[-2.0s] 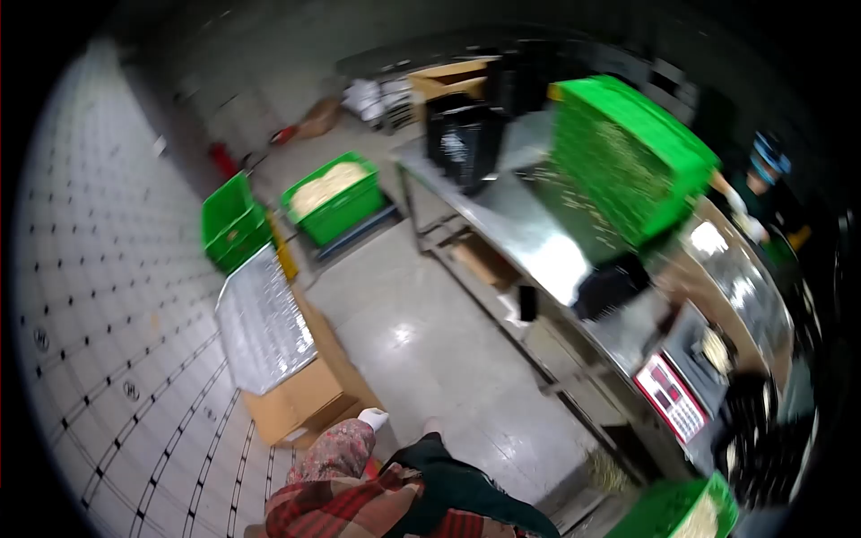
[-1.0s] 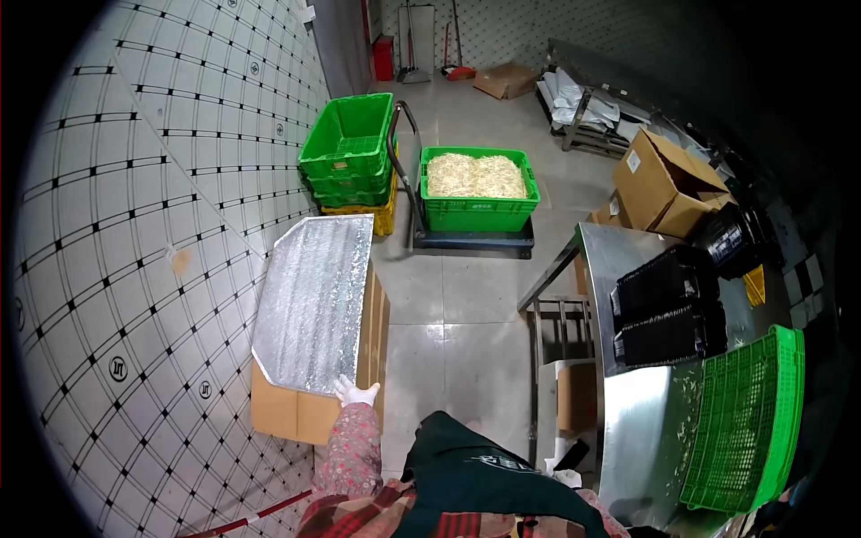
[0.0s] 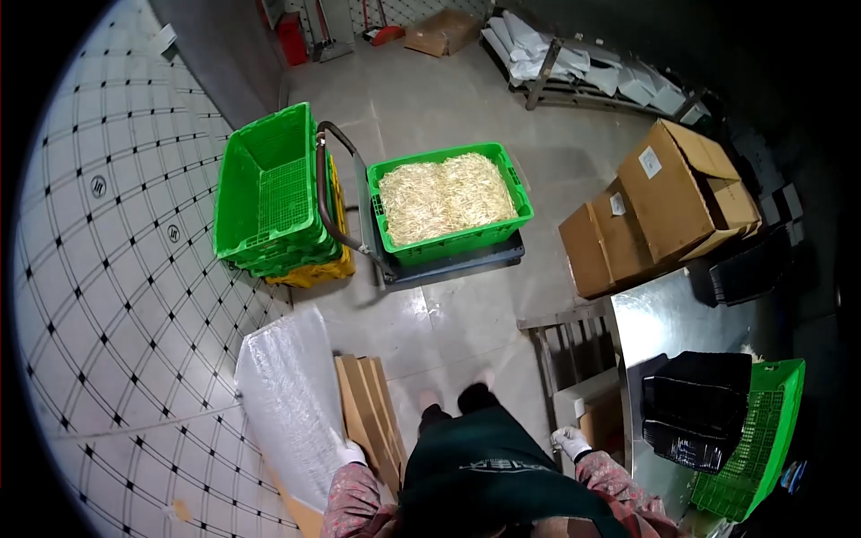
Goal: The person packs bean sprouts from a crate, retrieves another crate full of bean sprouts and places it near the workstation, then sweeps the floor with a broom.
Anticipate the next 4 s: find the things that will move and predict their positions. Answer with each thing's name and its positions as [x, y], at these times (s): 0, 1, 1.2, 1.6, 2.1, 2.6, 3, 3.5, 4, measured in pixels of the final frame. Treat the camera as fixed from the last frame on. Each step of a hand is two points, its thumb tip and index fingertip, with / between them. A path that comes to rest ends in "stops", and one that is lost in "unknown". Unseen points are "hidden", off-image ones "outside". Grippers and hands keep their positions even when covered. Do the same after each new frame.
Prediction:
silver foil insulation sheet: [293, 401] [423, 99] [440, 155] [436, 206] [447, 194] [450, 204] stops
left hand: [346, 437]/[328, 427] [464, 152]/[475, 144] [456, 185]/[471, 180] [446, 231]/[455, 230] [461, 239]/[468, 225] [479, 313]/[482, 307] [519, 406]/[520, 403] [560, 479]/[559, 479] [542, 505]/[542, 502]
right hand: [553, 435]/[553, 438] [532, 425]/[526, 428] [519, 407]/[515, 412] [508, 411]/[503, 416] [479, 434]/[480, 439] [425, 493]/[424, 495] [414, 514]/[406, 512] outside outside

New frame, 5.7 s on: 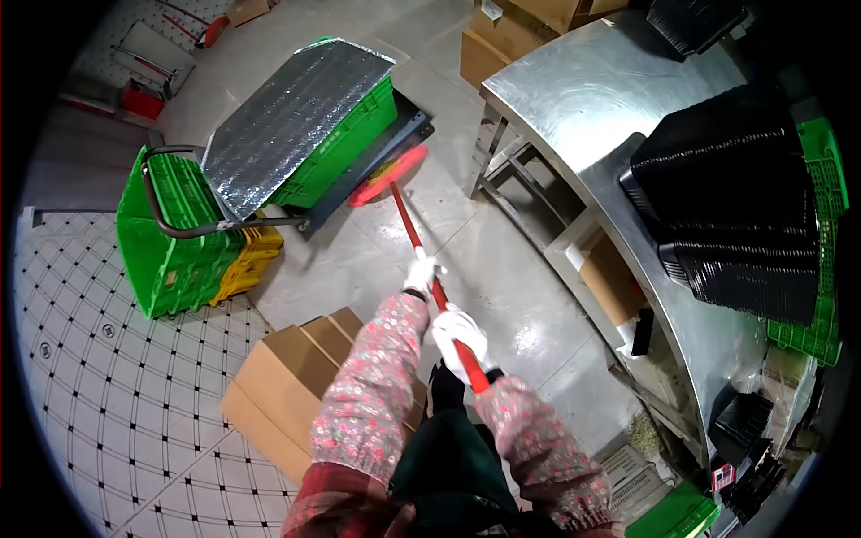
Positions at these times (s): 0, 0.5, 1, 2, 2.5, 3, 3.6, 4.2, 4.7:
red broom: [418, 247] [579, 431] [374, 283] [612, 480] [461, 429] [586, 505] [597, 476] [575, 509] [641, 514]
left hand: [438, 262]/[439, 262] [606, 439]/[604, 445] [386, 298]/[390, 305] [631, 485]/[627, 479] [486, 449]/[479, 446] [593, 506]/[591, 509] [592, 482]/[587, 483] [581, 511]/[578, 514] [643, 520]/[640, 522]
right hand: [446, 338]/[454, 342] [596, 493]/[596, 499] [429, 365]/[432, 367] outside [504, 528]/[512, 531] outside outside outside outside

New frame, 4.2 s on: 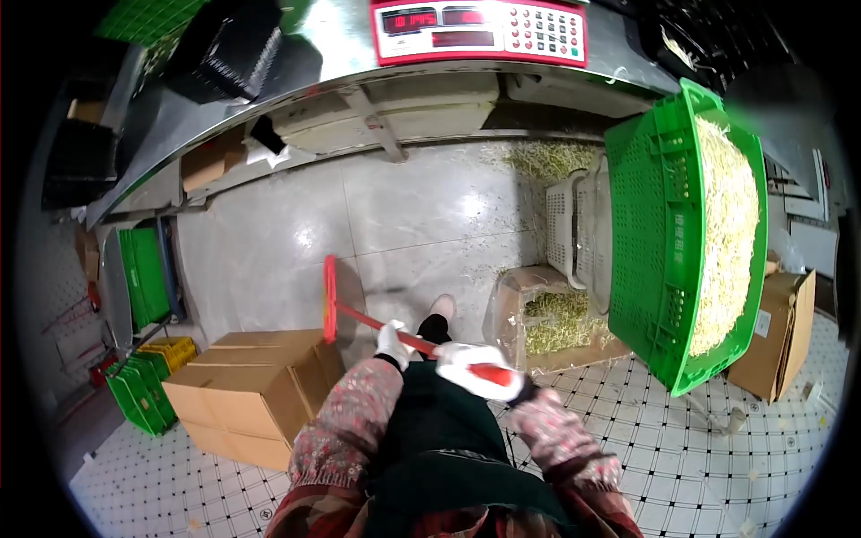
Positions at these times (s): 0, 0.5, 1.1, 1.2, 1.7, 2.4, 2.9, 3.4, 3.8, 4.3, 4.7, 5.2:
red broom: [377, 325] [543, 238] [483, 173] [495, 149] [544, 167] [460, 410] [539, 219] [564, 170] [585, 149] [583, 162] [514, 234] [464, 255]
left hand: [408, 320]/[404, 327] [561, 246]/[555, 254] [512, 183]/[510, 188] [529, 170]/[521, 174] [554, 215]/[541, 231] [451, 410]/[428, 405] [654, 122]/[611, 126] [631, 42]/[609, 48] [694, 97]/[664, 88] [615, 222]/[624, 209] [432, 402]/[442, 372] [411, 293]/[415, 290]
right hand: [458, 377]/[465, 377] [573, 326]/[600, 336] [580, 157]/[599, 185] [569, 119]/[593, 147] [480, 231]/[519, 232] [423, 367]/[422, 374] [496, 176]/[498, 177] [536, 133]/[536, 132] [556, 111]/[557, 112] [558, 132]/[557, 146] [481, 258]/[494, 252] [418, 321]/[429, 317]

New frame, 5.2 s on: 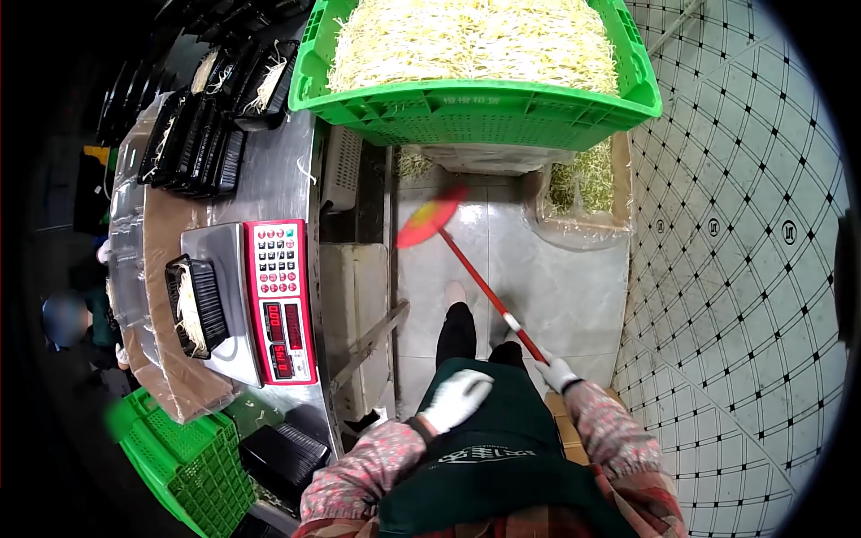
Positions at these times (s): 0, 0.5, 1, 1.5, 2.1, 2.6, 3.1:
red broom: [490, 295] [509, 301] [489, 283] [521, 279] [597, 348] [664, 409] [664, 409]
left hand: [490, 389]/[491, 382] [465, 406]/[465, 401] [466, 405]/[465, 399] [466, 403]/[466, 402] [506, 405]/[504, 402] [508, 404]/[498, 380] [402, 437]/[438, 402]
right hand: [533, 359]/[534, 344] [558, 366]/[560, 349] [548, 347]/[548, 332] [558, 338]/[557, 330] [655, 403]/[654, 387] [702, 404]/[709, 392] [527, 361]/[496, 395]

